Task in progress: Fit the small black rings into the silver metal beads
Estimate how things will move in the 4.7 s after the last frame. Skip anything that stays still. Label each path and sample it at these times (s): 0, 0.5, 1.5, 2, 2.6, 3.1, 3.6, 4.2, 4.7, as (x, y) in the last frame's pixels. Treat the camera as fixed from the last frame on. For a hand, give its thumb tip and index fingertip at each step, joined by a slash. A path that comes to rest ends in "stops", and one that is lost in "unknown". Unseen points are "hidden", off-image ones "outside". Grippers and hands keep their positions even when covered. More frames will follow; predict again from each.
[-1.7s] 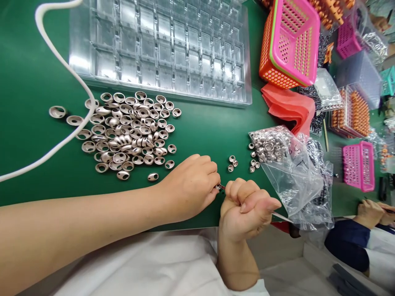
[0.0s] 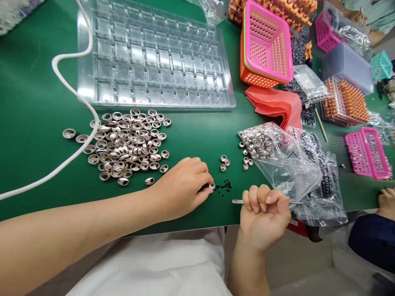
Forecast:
metal tweezers: (267, 202) (262, 202) (265, 197) (248, 196) (246, 198) (271, 217) (273, 209) (265, 200) (266, 200)
silver metal bead: (223, 168) (223, 168) (213, 178) (208, 184) (207, 181) (208, 183) (209, 184) stops
left hand: (210, 185)/(210, 187) (188, 175)/(193, 168) (208, 184)/(205, 187) (206, 186)/(212, 181) (206, 187)/(208, 182) (203, 186)/(212, 184) (207, 188)/(209, 185) (209, 186)/(211, 186) (209, 186)/(211, 187)
right hand: (285, 194)/(268, 206) (274, 193)/(265, 179) (257, 196)/(254, 177) (249, 191)/(277, 174) (250, 191)/(242, 176) (258, 194)/(264, 178) (267, 202)/(255, 184) (248, 194)/(247, 190) (249, 189)/(249, 188)

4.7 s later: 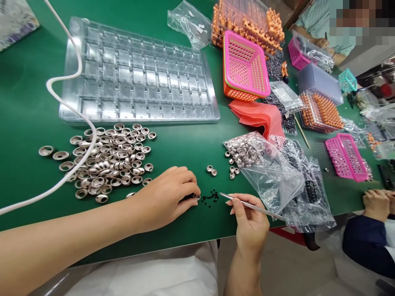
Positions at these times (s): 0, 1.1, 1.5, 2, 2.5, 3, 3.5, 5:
metal tweezers: (253, 207) (247, 205) (245, 204) (243, 212) (245, 209) (246, 209) (244, 211) (244, 215)
right hand: (236, 198)/(237, 196) (229, 200)/(232, 197) (228, 199)/(230, 197) (225, 207)/(228, 204) (226, 203)/(228, 201) (228, 202)/(231, 199) (226, 204)/(228, 200) (225, 207)/(227, 203)

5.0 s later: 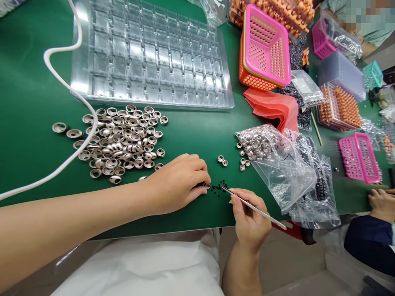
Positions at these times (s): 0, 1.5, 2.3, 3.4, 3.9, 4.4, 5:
metal tweezers: (254, 208) (242, 207) (241, 209) (241, 212) (252, 204) (254, 202) (261, 207)
right hand: (233, 198)/(237, 195) (221, 198)/(223, 195) (221, 197)/(222, 195) (219, 199)/(222, 198) (242, 199)/(250, 186) (249, 202)/(271, 179) (272, 207)/(246, 188)

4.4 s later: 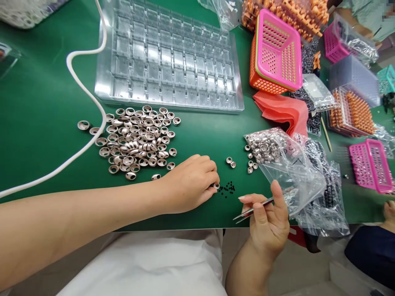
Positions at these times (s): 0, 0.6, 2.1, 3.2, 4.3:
metal tweezers: (262, 205) (271, 210) (250, 196) (248, 195) (244, 193)
right hand: (258, 204)/(280, 182) (282, 211)/(256, 190) (276, 197)/(247, 207) (264, 192)/(242, 202) (258, 189)/(239, 201)

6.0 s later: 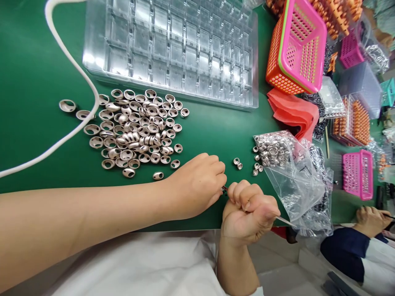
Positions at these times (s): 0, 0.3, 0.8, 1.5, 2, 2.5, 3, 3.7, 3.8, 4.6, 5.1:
metal tweezers: (259, 207) (260, 208) (259, 209) (258, 207) (262, 209) (283, 217) (286, 231) (290, 241) (290, 243) (277, 207) (281, 217)
silver metal bead: (223, 189) (223, 189) (223, 190) (223, 190) (222, 188) (224, 185) hidden hidden hidden hidden (205, 209)
left hand: (220, 187)/(217, 189) (221, 187)/(217, 189) (220, 187)/(216, 189) (220, 187)/(216, 189) (221, 187)/(217, 188) (220, 182)/(220, 187) (220, 179)/(221, 182) (226, 190)/(229, 184) (230, 185)/(230, 181) unknown
right hand: (276, 207)/(248, 216) (278, 210)/(249, 217) (272, 207)/(247, 216) (273, 206)/(247, 214) (281, 210)/(252, 215) (295, 215)/(272, 213) (289, 227)/(266, 223) (286, 236)/(268, 235) (285, 236)/(270, 236) (259, 195)/(302, 191) (266, 212)/(319, 216)

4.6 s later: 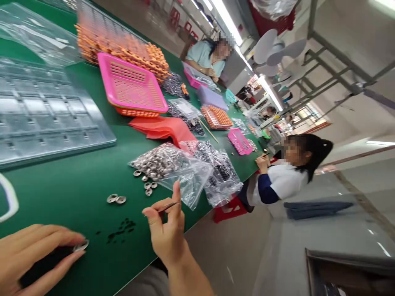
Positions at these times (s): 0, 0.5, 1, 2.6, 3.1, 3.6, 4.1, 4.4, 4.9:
metal tweezers: (164, 210) (175, 213) (159, 232) (164, 232) (171, 224) (160, 217) (156, 230) (164, 236) (164, 234)
silver metal bead: hidden (75, 291) (104, 277) (121, 280) (96, 245) (100, 236) (97, 236) stops
bunch of small black rings: (120, 230) (120, 230) (125, 228) stops
right hand: (147, 212)/(173, 183) (166, 219)/(195, 190) (143, 267)/(158, 213) (155, 225)/(147, 215) (160, 221)/(148, 213) (142, 219)/(136, 216) (140, 235)/(142, 229) (146, 239)/(143, 239) (145, 237)/(141, 235)

